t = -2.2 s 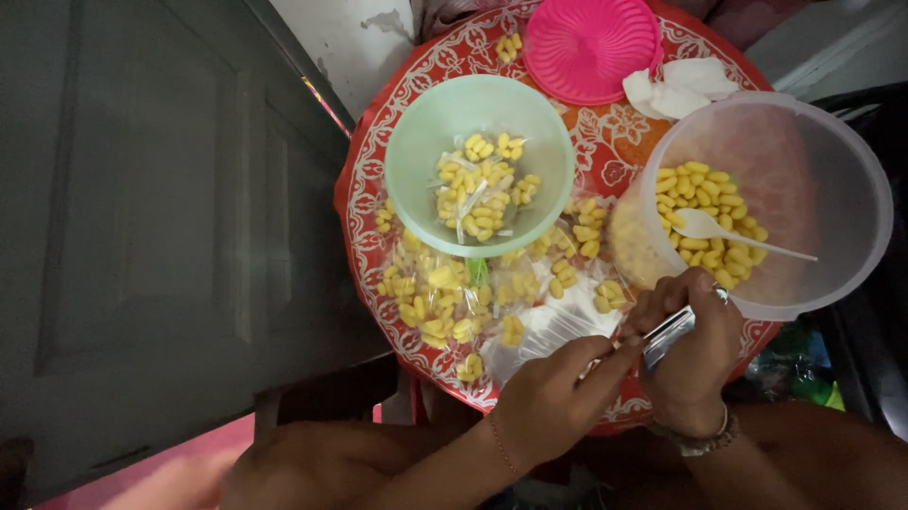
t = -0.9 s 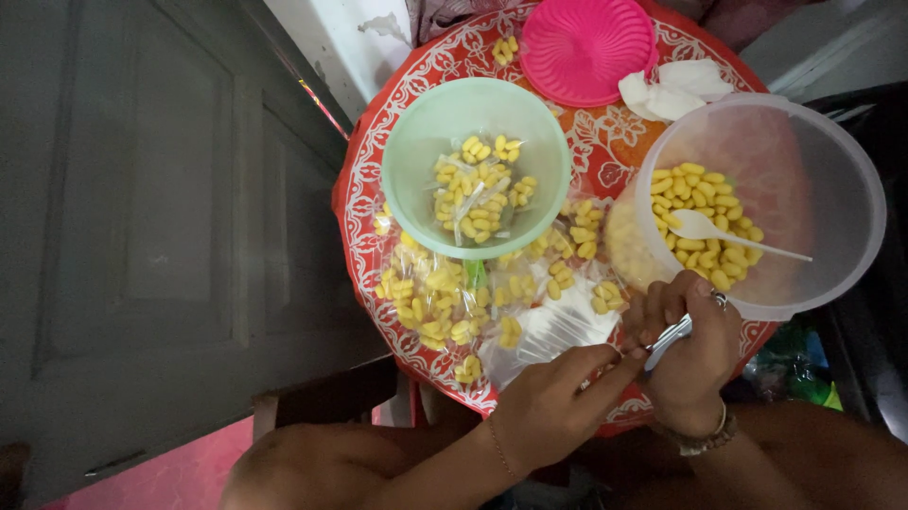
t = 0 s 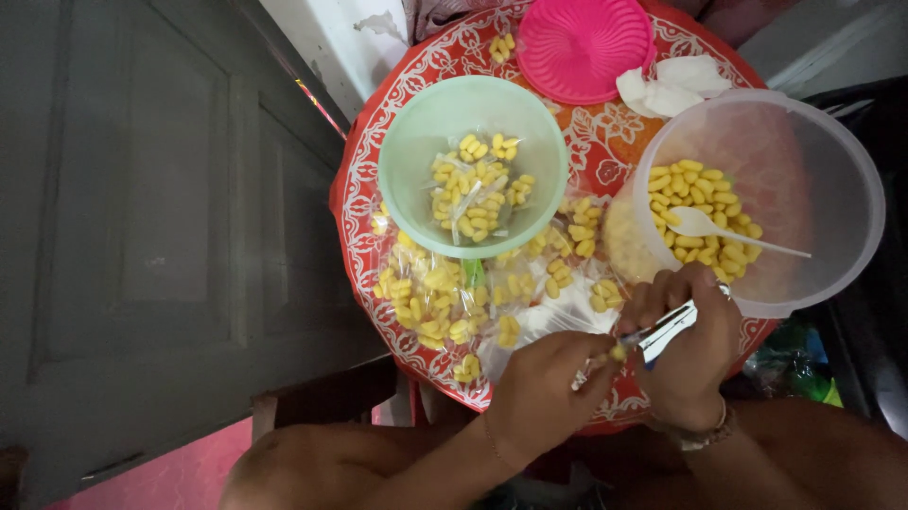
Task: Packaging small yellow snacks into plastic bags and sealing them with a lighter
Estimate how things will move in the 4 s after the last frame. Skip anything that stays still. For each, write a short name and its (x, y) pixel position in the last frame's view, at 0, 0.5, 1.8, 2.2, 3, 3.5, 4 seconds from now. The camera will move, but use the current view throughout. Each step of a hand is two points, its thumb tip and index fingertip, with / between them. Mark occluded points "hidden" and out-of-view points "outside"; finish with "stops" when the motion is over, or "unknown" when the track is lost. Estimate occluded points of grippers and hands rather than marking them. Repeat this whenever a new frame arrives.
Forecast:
small silver stapler: (667, 326) (656, 322) (582, 325) (577, 319) (593, 314) (613, 320) (646, 345)
small plastic bag of yellow snacks: (607, 356) (525, 255) hidden hidden hidden hidden hidden
small plastic bag of yellow snacks: (604, 295) (604, 295) (604, 295) (604, 295) (608, 289) (590, 297) (548, 313)
left hand: (612, 361)/(612, 347) (523, 272)/(504, 238) (502, 243)/(457, 193) (506, 246)/(455, 201) (367, 260)/(422, 245) (374, 290)/(432, 293) (546, 327)/(565, 264)
right hand: (699, 270)/(680, 315) (672, 268)/(631, 320) (571, 336)/(580, 301) (572, 332)/(580, 310) (589, 327)/(602, 305) (596, 325)/(607, 286) (601, 344)/(573, 310)

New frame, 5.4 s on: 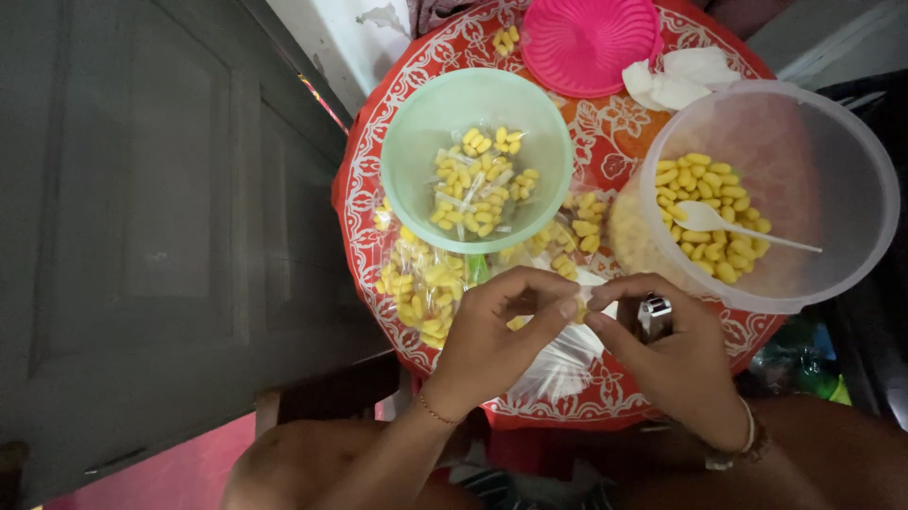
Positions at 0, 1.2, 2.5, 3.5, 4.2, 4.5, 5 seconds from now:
small silver stapler: (654, 315) (628, 329) (652, 314) (672, 314) (672, 322) (685, 317) (675, 324)
small plastic bag of yellow snacks: (579, 306) (556, 330) (577, 332) (578, 323) (581, 315) (584, 307) (588, 300)
left hand: (572, 305)/(575, 296) (562, 303)/(545, 284) (580, 312)/(571, 316) (572, 299)/(563, 296) (574, 305)/(573, 293) (571, 305)/(569, 284) (572, 305)/(570, 301)
right hand: (590, 312)/(597, 306) (569, 340)/(585, 337) (596, 312)/(597, 312) (601, 304)/(638, 310) (602, 304)/(614, 293) (611, 306)/(628, 290) (612, 301)/(620, 302)

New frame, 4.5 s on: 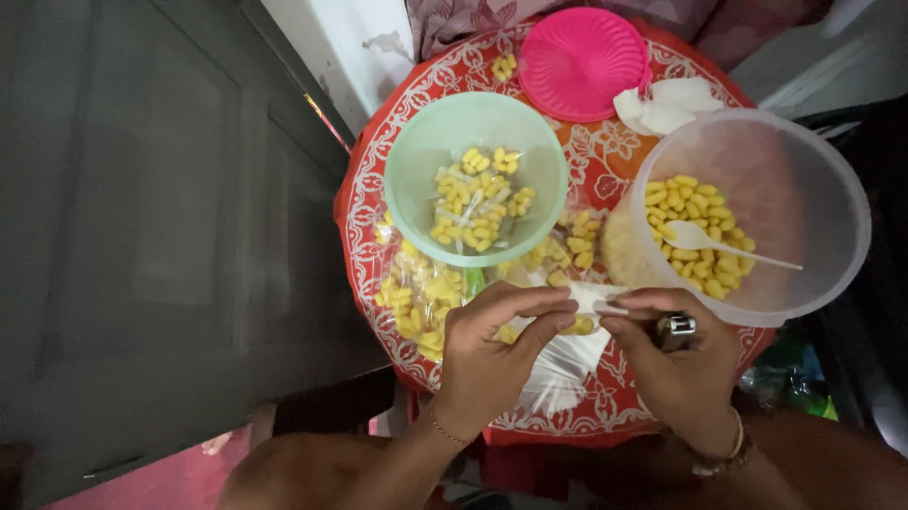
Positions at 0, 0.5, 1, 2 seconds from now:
left hand: (569, 315)/(567, 295) (569, 315)/(568, 311) (557, 310)/(553, 315) (556, 305)/(558, 299)

